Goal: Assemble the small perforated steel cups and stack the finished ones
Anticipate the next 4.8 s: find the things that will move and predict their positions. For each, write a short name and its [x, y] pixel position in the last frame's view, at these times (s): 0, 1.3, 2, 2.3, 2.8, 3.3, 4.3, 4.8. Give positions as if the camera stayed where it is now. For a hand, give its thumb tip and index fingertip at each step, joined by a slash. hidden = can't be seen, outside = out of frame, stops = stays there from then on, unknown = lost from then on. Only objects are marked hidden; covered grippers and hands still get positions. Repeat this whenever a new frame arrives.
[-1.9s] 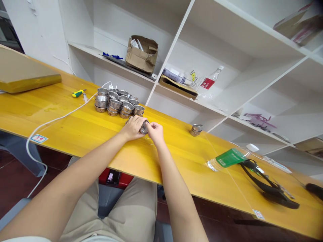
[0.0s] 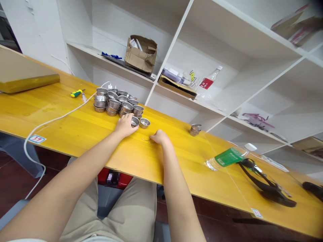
small perforated steel cup: [134, 122] [136, 122] [142, 125] [142, 126] [143, 130] stops
left hand: [138, 125]/[135, 116] [138, 127]/[137, 116] [142, 131]/[143, 117] [142, 131]/[144, 118] [146, 135]/[149, 122] stops
right hand: [151, 138]/[154, 138] [156, 125]/[155, 125] [151, 119]/[151, 120] [149, 120]/[150, 121] [146, 123]/[147, 126] stops

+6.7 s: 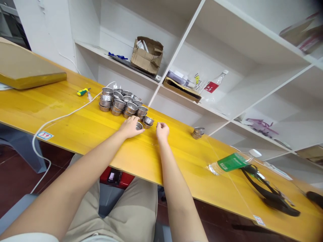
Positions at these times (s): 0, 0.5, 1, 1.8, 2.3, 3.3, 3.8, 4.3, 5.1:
small perforated steel cup: [138, 126] [138, 126] [139, 127] [139, 127] [139, 127] [144, 130] stops
left hand: [143, 129]/[140, 121] [143, 130]/[141, 122] [142, 131]/[141, 123] [142, 131]/[142, 124] [142, 132]/[142, 124] [146, 137]/[148, 125] [148, 138]/[147, 128] stops
right hand: [158, 123]/[157, 124] [151, 124]/[148, 121] [154, 124]/[152, 122] [154, 138]/[155, 139] [159, 134]/[158, 133] [156, 120]/[158, 128] [154, 121]/[154, 127] stops

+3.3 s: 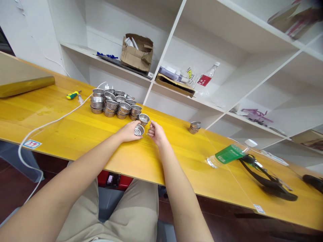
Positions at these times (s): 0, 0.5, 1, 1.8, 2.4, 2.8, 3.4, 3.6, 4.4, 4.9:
right hand: [150, 119]/[152, 127] [147, 120]/[149, 126] [144, 121]/[145, 127] [146, 121]/[147, 126] [144, 122]/[145, 127] stops

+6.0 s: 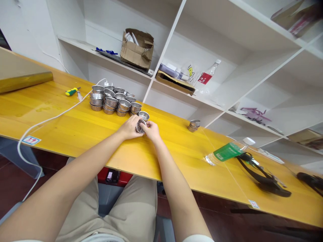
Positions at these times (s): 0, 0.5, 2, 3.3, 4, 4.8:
small perforated steel cup: [141, 126] [139, 127] [135, 130] [144, 118] [142, 120] [136, 128]
small perforated steel cup: hidden hidden hidden [132, 123] [131, 120] [127, 118]
left hand: [143, 132]/[144, 120] [143, 132]/[144, 122] [139, 133]/[140, 127] [134, 125]/[133, 126] [133, 125]/[132, 125] [131, 126]/[133, 124]
right hand: [140, 124]/[143, 127] [141, 124]/[142, 127] [137, 128]/[139, 129] [144, 121]/[143, 119] [143, 122]/[143, 124] [137, 131]/[140, 134]

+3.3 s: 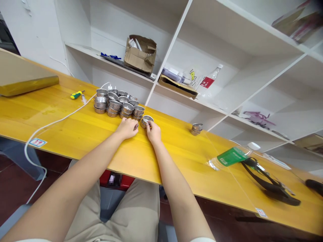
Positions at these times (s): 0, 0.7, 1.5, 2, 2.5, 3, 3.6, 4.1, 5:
small perforated steel cup: [147, 121] [145, 123] [139, 131] stops
small perforated steel cup: [135, 126] [133, 123] [130, 121] stops
right hand: [147, 124]/[146, 122] [145, 125]/[146, 127] [140, 134]/[143, 137] [140, 133]/[141, 136] stops

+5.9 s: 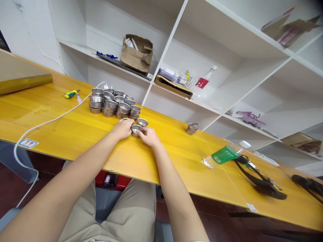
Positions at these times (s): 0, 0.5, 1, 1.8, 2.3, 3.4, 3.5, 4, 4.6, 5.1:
small perforated steel cup: [127, 121] [127, 120] [128, 121] [130, 123] [130, 123] [131, 123] [131, 123] [131, 124] stops
right hand: [137, 131]/[138, 133] [137, 131]/[138, 133] [138, 130]/[139, 132] [143, 133]/[145, 133] stops

